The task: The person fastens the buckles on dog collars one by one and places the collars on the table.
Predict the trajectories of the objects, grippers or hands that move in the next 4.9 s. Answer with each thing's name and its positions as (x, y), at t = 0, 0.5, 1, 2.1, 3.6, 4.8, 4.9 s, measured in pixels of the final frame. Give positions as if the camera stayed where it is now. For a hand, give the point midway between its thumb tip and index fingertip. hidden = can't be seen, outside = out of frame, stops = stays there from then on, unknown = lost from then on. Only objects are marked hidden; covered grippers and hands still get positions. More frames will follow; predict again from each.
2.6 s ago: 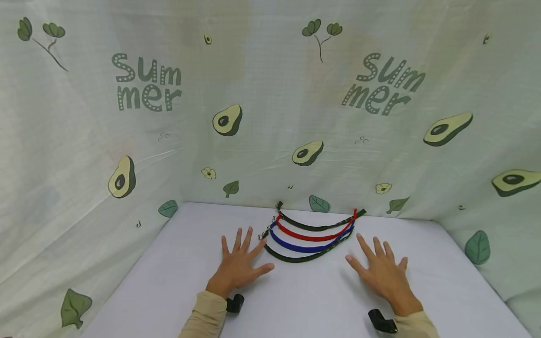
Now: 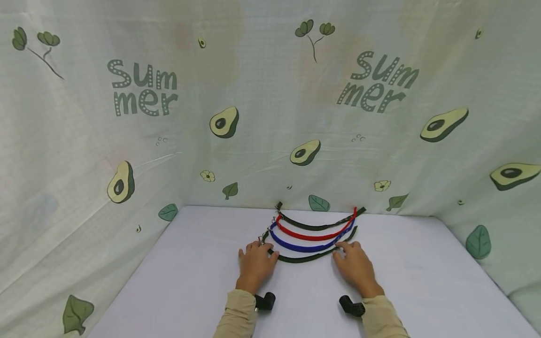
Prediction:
dark green dog collar: (308, 259) (308, 260) (307, 263) (305, 270) (307, 273) (307, 282) (307, 283)
left hand: (276, 253) (275, 254) (275, 253) (272, 251) (268, 242) (274, 237) (275, 236)
right hand: (340, 252) (343, 254) (344, 255) (343, 250) (349, 244) (345, 246) (345, 247)

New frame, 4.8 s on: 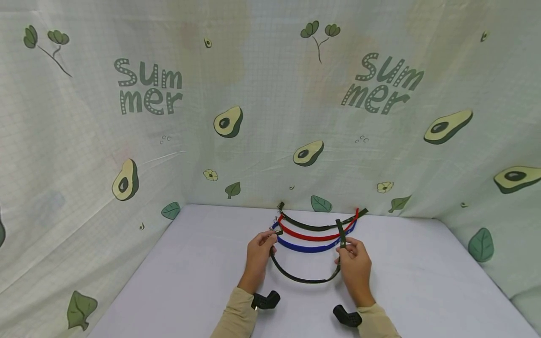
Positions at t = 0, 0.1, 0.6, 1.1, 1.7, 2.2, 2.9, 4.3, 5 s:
dark green dog collar: (309, 282) (309, 283) (309, 284) (307, 287) (306, 294) (304, 297) (305, 297) (304, 291) (306, 292)
left hand: (277, 236) (277, 236) (276, 235) (277, 237) (278, 236) (279, 235) (289, 236) (303, 247) (310, 252)
right hand: (348, 247) (347, 247) (345, 247) (339, 248) (326, 248) (318, 250) stops

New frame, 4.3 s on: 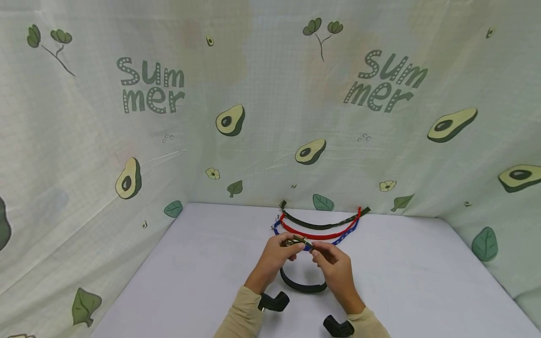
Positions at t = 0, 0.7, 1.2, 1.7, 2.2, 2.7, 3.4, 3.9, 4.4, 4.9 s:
right hand: (315, 251) (316, 250) (312, 251) (312, 254) (315, 253) (322, 246) (324, 243) (324, 245) (325, 244) (329, 247)

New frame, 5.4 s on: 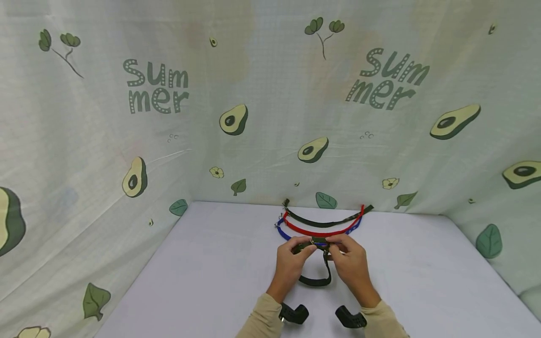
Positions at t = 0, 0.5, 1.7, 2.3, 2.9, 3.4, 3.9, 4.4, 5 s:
left hand: (317, 246) (318, 247) (313, 245) (306, 238) (304, 237) (319, 248) stops
right hand: (332, 245) (332, 247) (317, 248) (321, 248) (323, 248) (324, 248) (328, 249) stops

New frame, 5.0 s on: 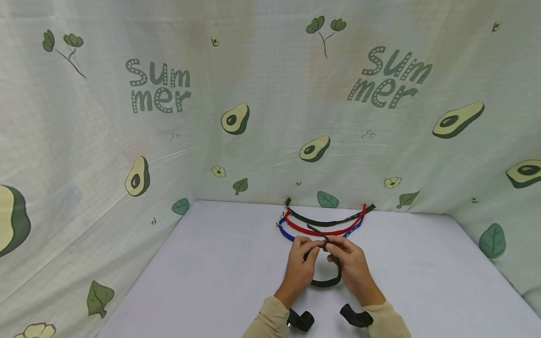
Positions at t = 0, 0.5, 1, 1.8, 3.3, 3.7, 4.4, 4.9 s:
dark green dog collar: (322, 284) (323, 286) (322, 285) (322, 283) (314, 283) (309, 281) (308, 284) (308, 286)
left hand: (324, 249) (323, 249) (321, 248) (321, 247) (318, 246) (314, 245) stops

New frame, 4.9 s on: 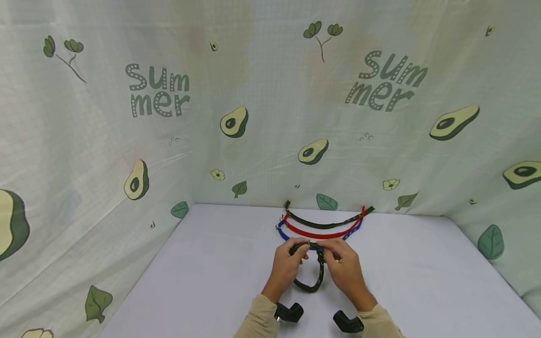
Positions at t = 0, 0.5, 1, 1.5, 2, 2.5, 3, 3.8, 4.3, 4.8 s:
dark green dog collar: (308, 288) (307, 290) (309, 292) (309, 291) (310, 292) (314, 293) (315, 296) (300, 282) (289, 284) (280, 287)
left hand: (312, 247) (311, 248) (314, 248) (313, 246) (312, 248) (316, 251) (313, 252) (288, 244) (276, 249) (267, 256)
right hand: (325, 249) (324, 250) (325, 250) (326, 251) (322, 255) (324, 251) (324, 252) (315, 260) (306, 265) (299, 269)

